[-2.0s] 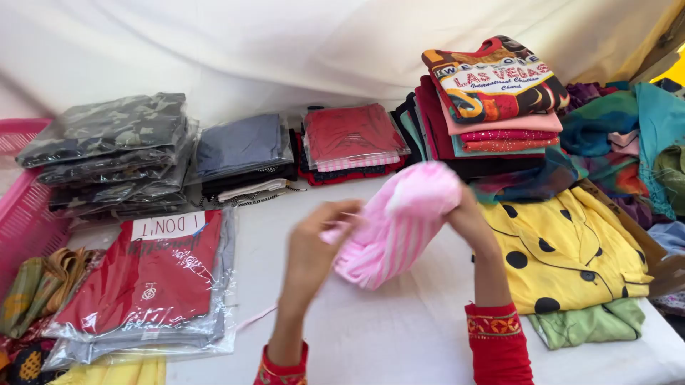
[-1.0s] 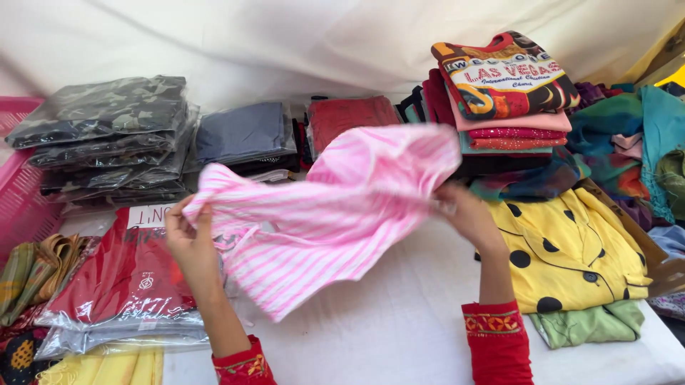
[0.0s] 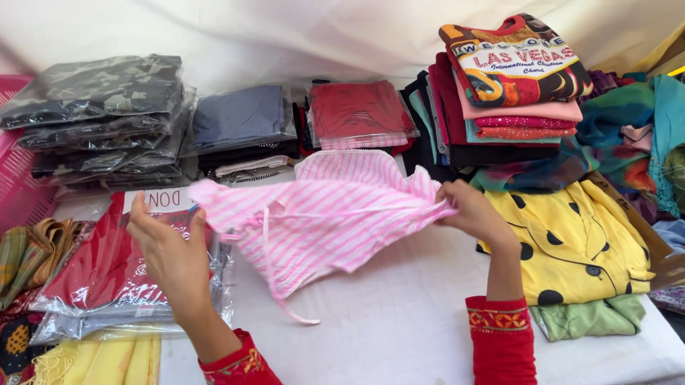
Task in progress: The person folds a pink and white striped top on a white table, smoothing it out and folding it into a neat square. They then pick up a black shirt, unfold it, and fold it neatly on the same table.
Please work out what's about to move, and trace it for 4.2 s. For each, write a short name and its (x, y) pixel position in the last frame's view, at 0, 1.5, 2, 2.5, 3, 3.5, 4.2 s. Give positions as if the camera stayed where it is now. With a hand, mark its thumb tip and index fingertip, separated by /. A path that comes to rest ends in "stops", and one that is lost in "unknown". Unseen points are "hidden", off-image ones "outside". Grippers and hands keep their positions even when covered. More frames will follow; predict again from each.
pink and white striped top: (326, 222) (377, 186) (378, 187) (348, 165) (339, 256) (331, 283) (340, 281)
left hand: (198, 207)/(149, 194) (284, 234)/(276, 196) (240, 206)/(246, 189) (217, 141)/(222, 133) (227, 339)/(243, 318) (258, 356)/(252, 338) (371, 261)/(357, 223)
right hand: (433, 217)/(441, 197) (503, 173)/(518, 183) (518, 181)/(516, 159) (494, 134)/(492, 116) (483, 279)/(469, 270) (456, 317)/(452, 288) (424, 300)/(427, 260)

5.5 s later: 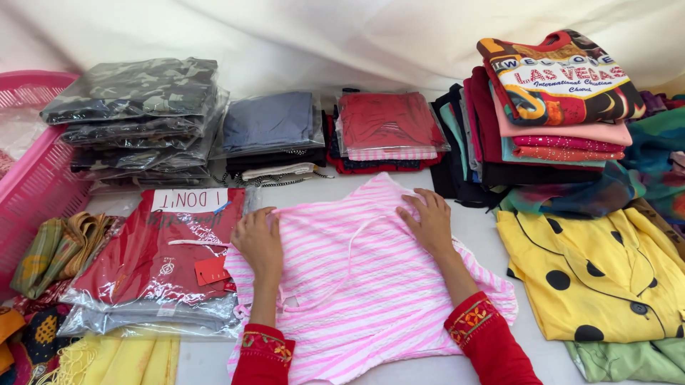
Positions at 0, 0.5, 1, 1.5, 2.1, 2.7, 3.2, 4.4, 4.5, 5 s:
left hand: (278, 212)/(272, 209) (291, 212)/(281, 203) (324, 220)/(298, 191) (385, 373)/(380, 332) (361, 378)/(358, 345) (362, 379)/(359, 346) (367, 384)/(361, 349) (367, 382)/(368, 360) stops
right hand: (398, 212)/(404, 196) (390, 213)/(395, 184) (405, 279)/(400, 245) (475, 351)/(479, 305) (481, 330)/(498, 295) (478, 323)/(495, 296) (485, 310)/(501, 271) (501, 313)/(521, 280) (473, 324)/(479, 282) (468, 341)/(469, 291)

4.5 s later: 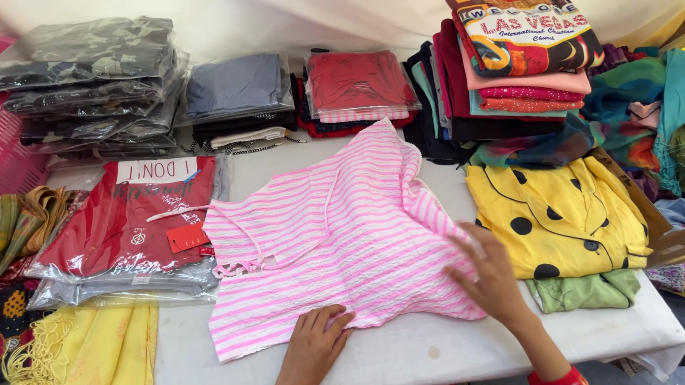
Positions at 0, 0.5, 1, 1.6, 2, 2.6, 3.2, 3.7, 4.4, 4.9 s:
pink and white striped top: (342, 246) (341, 246) (341, 244) (341, 244) (339, 242) (338, 233) (342, 240) (347, 252) (351, 257) (348, 258)
left hand: (349, 333)/(350, 314) (350, 338)/(351, 317) (242, 361)/(235, 335) (241, 363)/(235, 332) (213, 348)/(221, 331) (212, 318)/(206, 319) (225, 341)/(220, 332) (233, 351)/(224, 349) (348, 349)/(342, 307) (391, 310)/(404, 279)
right hand: (445, 270)/(450, 232) (441, 287)/(441, 243) (448, 331)/(435, 267) (465, 334)/(441, 273) (470, 300)/(447, 266) (464, 276)/(457, 252) (462, 237)/(471, 239) (466, 245)/(475, 243) (420, 290)/(413, 248) (436, 279)/(431, 241)

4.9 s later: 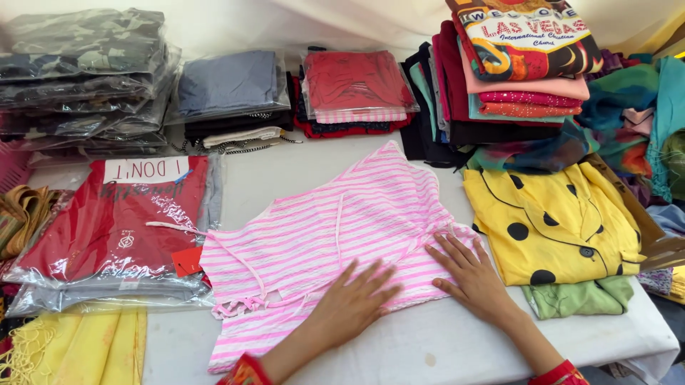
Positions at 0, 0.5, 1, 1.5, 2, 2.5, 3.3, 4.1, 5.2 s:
pink and white striped top: (345, 260) (351, 253) (351, 254) (353, 255) (351, 256) (351, 254) (352, 267) (342, 278) (351, 270)
left hand: (387, 313)/(400, 282) (394, 314)/(410, 290) (393, 314)/(410, 290) (393, 315)/(410, 288) (397, 326)/(408, 287) (260, 229)/(254, 207) (224, 250)/(215, 243) (200, 265)/(205, 258) (327, 252)/(326, 225)
right hand: (433, 283)/(428, 244) (454, 227)/(459, 220) (424, 238)/(426, 209) (429, 207)/(435, 192) (371, 173)/(372, 163) (382, 182)/(366, 159) (413, 184)/(412, 178) (448, 225)/(437, 211) (416, 198)/(415, 181)

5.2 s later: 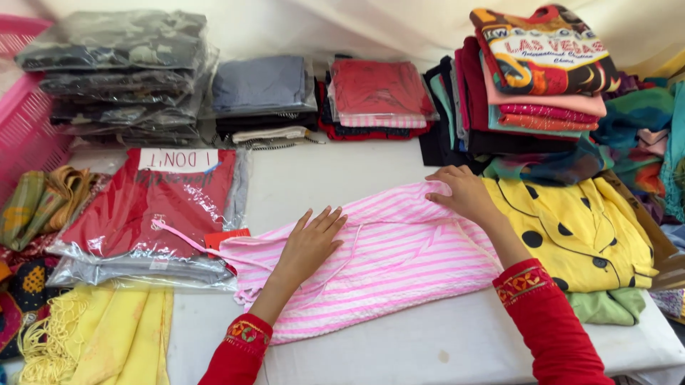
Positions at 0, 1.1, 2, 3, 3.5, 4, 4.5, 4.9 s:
left hand: (341, 244)/(342, 217) (333, 246)/(332, 225) (368, 287)/(360, 229) (417, 285)/(399, 237) (378, 252)/(364, 217) (231, 290)/(243, 269) (293, 288)/(258, 248) (406, 247)/(379, 202)
right hand: (430, 197)/(429, 180) (451, 226)/(445, 210) (450, 233)/(437, 216) (399, 223)/(396, 201) (412, 205)/(423, 186) stops

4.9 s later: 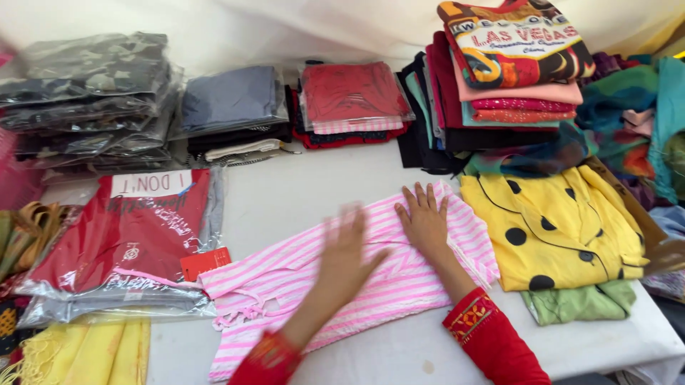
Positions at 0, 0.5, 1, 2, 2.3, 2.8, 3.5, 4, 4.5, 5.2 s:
pink and white striped top: (351, 276) (350, 272) (354, 271) (356, 273) (356, 272) (357, 272) (359, 274) (357, 274) (349, 278) (330, 285)
left hand: (391, 252)/(361, 208) (427, 258)/(403, 219) (429, 258)/(416, 219) (431, 257)/(417, 219) (431, 256)/(417, 219) (431, 257)/(417, 221) (432, 257)/(418, 221) (433, 256)/(423, 221) (432, 259)/(434, 238) (382, 254)/(396, 248)
right hand: (398, 206)/(407, 187) (484, 179)/(492, 164) (460, 202)/(471, 196) (494, 248)/(487, 221) (505, 257)/(497, 218) (497, 259)/(507, 236) (452, 280)/(455, 244) (478, 303)/(510, 289) (449, 258)/(476, 235) (430, 259)/(432, 229)

